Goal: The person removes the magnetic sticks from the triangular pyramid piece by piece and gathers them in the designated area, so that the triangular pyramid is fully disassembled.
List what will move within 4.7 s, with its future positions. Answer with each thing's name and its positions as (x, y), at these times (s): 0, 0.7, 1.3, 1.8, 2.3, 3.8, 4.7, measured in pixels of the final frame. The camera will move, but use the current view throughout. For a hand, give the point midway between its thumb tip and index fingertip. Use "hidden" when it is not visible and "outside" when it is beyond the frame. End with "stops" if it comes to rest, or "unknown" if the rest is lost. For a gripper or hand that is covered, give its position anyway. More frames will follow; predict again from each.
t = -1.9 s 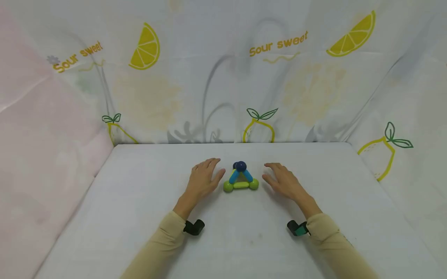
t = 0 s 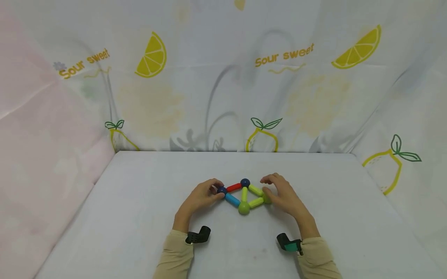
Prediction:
dark blue magnetic ball: (222, 191) (225, 199) (225, 199) (221, 181) (224, 163) stops
light blue magnetic stick: (233, 200) (239, 205) (237, 205) (238, 207) (236, 206) (239, 210) (216, 186)
light blue magnetic stick: (277, 198) (288, 200) stops
left hand: (220, 192) (224, 200) (222, 199) (220, 181) (222, 163) (239, 213) (218, 187)
right hand: (257, 187) (231, 188) (231, 207) (232, 209) (230, 207) (244, 209) (246, 210)

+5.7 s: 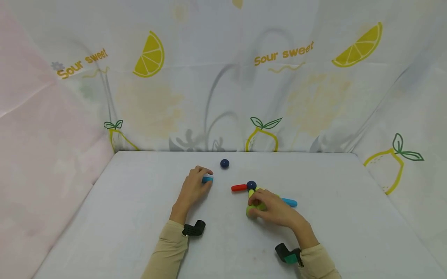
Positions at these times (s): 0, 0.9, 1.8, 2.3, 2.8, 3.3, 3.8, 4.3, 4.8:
dark blue magnetic ball: (251, 185) (250, 188) (249, 192) (250, 192) (249, 192) (249, 192) (247, 193) (244, 194) (242, 195)
green magnetic ball: (251, 212) (253, 216) (256, 220) stops
red magnetic stick: (239, 188) (239, 192) (230, 188) (216, 185) (206, 183) stops
lime magnetic stick: (251, 195) (251, 202) (252, 205) stops
left hand: (208, 179) (241, 192) (231, 191) (217, 187) (207, 185) (206, 185) (243, 191) (244, 196) (242, 197)
right hand: (246, 210) (246, 188) (246, 191) (247, 191) (251, 194) (251, 196) (249, 196) (252, 195) (248, 198)

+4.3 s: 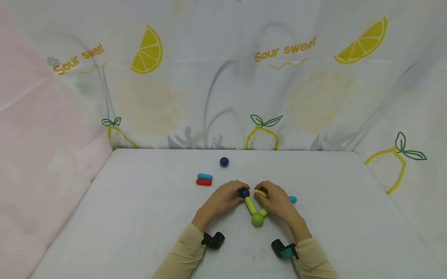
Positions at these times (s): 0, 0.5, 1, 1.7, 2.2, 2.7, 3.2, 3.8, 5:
dark blue magnetic ball: (244, 193) (241, 194) (240, 192) (239, 170) (235, 161) stops
green magnetic ball: (257, 220) (257, 220) (255, 219) (256, 216) (256, 215) (253, 213) (252, 207) (251, 206) (255, 205)
lime magnetic stick: (250, 205) (250, 206) (247, 203) (247, 206) (245, 208) (242, 206) (243, 200) (237, 205) (203, 189)
left hand: (243, 195) (241, 196) (239, 193) (237, 171) (234, 162) (231, 162) (239, 194) (237, 208) (202, 190)
right hand: (251, 194) (248, 197) (242, 203) (241, 209) (241, 213) (240, 211) (243, 208) (242, 207) (247, 206)

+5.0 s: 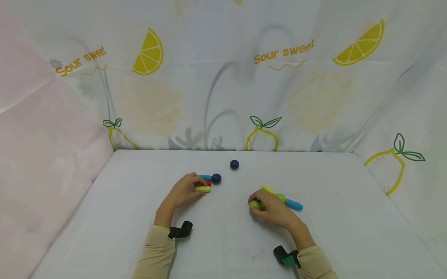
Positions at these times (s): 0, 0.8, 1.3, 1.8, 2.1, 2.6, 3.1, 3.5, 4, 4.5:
dark blue magnetic ball: (217, 178) (216, 173) (219, 170) (225, 163) stops
green magnetic ball: (254, 206) (255, 205) (254, 205) (251, 206) (252, 207) (250, 206) (249, 207) (246, 208) (233, 187) (215, 170)
lime magnetic stick: (269, 191) (269, 190) (270, 190) (266, 190) (264, 190) (262, 189) (261, 189) (260, 190) stops
left hand: (202, 191) (216, 174) (219, 170) (224, 164) (223, 162) (250, 207) (250, 208) (246, 209) (233, 189) (214, 171)
right hand: (246, 207) (247, 207) (246, 207) (243, 207) (253, 199) (252, 205) (251, 206) (251, 208) stops

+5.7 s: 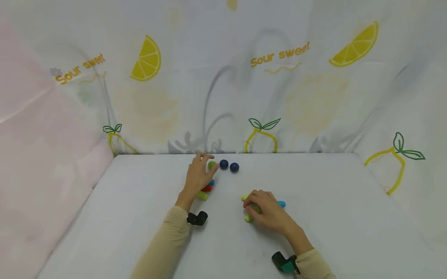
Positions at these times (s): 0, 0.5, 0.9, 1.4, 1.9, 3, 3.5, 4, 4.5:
green magnetic ball: hidden (260, 203) (255, 196) (252, 202) (252, 202) (254, 203) (255, 204) (254, 203) (252, 207)
light blue magnetic stick: (281, 204) (269, 194) (261, 186) (241, 193) (242, 194) (245, 194) (245, 195) (244, 197) (240, 201)
lime magnetic stick: (247, 198) (248, 200) (244, 202) (240, 208) (241, 208) (207, 201) (196, 200) (200, 196) (201, 196)
lime magnetic stick: (251, 215) (252, 217) (260, 206) (264, 200) (263, 201) (264, 201) (265, 202) stops
left hand: (215, 165) (246, 202) (241, 204) (237, 211) (238, 211) (204, 204) (191, 202) (195, 195) (234, 200)
right hand: (243, 209) (255, 215) (259, 211) (260, 201) (249, 203) (251, 203) (251, 204) (251, 205) (248, 208)

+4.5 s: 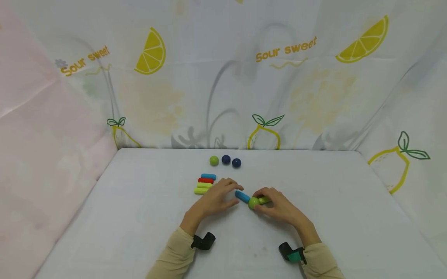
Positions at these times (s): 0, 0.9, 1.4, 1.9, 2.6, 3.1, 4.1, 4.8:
green magnetic ball: (254, 203) (254, 203) (254, 203) (254, 202) (254, 205) (252, 205) (250, 183) (251, 161)
light blue magnetic stick: (242, 197) (235, 207) (224, 201) (202, 195) stops
left hand: (236, 196) (235, 210) (222, 204) (202, 197) (200, 197) (246, 205) (250, 184) (249, 162)

